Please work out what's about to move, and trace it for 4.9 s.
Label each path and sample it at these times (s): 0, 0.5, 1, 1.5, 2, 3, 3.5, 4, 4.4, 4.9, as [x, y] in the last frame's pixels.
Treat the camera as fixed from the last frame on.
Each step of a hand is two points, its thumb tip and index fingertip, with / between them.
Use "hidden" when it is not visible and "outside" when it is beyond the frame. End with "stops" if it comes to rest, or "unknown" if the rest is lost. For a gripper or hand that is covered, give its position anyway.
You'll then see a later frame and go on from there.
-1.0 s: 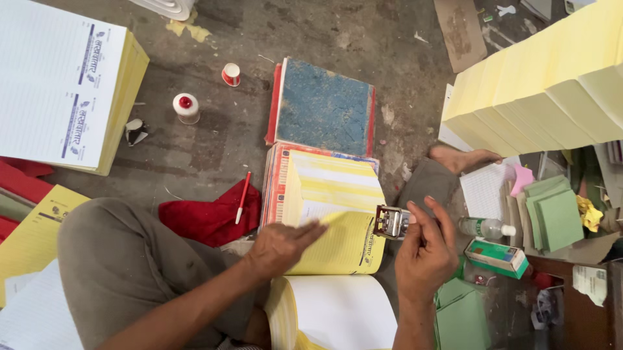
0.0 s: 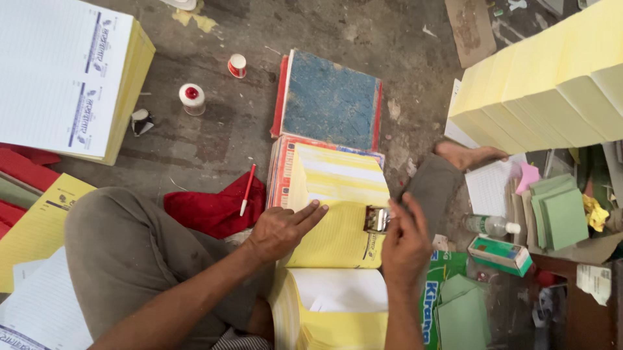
left hand: [304, 219]/[325, 203] [305, 214]/[325, 199] [308, 225]/[330, 207] [302, 228]/[323, 210] [307, 229]/[329, 210] [312, 238]/[332, 221] [316, 251]/[336, 231] [318, 261]/[339, 241] [296, 213]/[318, 195] [324, 261]/[337, 234]
right hand: [396, 213]/[392, 197] [399, 209]/[394, 194] [401, 214]/[399, 198] [400, 219]/[398, 204] [408, 216]/[406, 198] [412, 214]/[409, 200] [413, 216]/[409, 201] [412, 215]/[408, 199] [410, 212]/[407, 197] [407, 209]/[406, 196]

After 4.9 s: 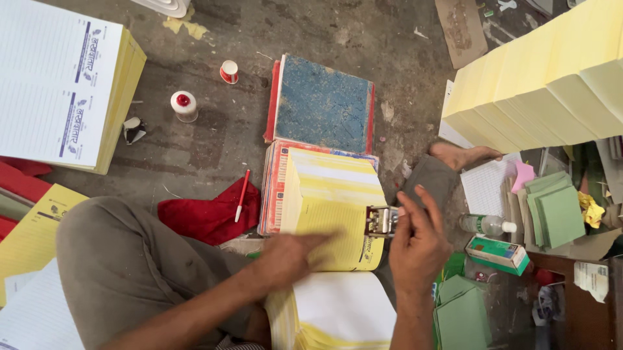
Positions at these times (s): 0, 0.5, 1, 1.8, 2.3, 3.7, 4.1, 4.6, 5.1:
metal numbering stamp: [382, 222] [375, 220] [386, 222] [378, 218] [384, 219] [388, 224] [369, 224] stops
left hand: [323, 265]/[335, 239] [320, 263]/[333, 232] [298, 231]/[316, 214] [323, 269]/[337, 231] [295, 228]/[317, 211] [302, 233]/[318, 220] [299, 223]/[313, 203] [305, 228]/[321, 205] [304, 234]/[322, 209]
right hand: [405, 214]/[403, 201] [398, 218]/[396, 203] [411, 218]/[411, 204] [403, 218]/[401, 203] [412, 218]/[411, 203] [411, 215]/[411, 201] [388, 215]/[386, 198] stops

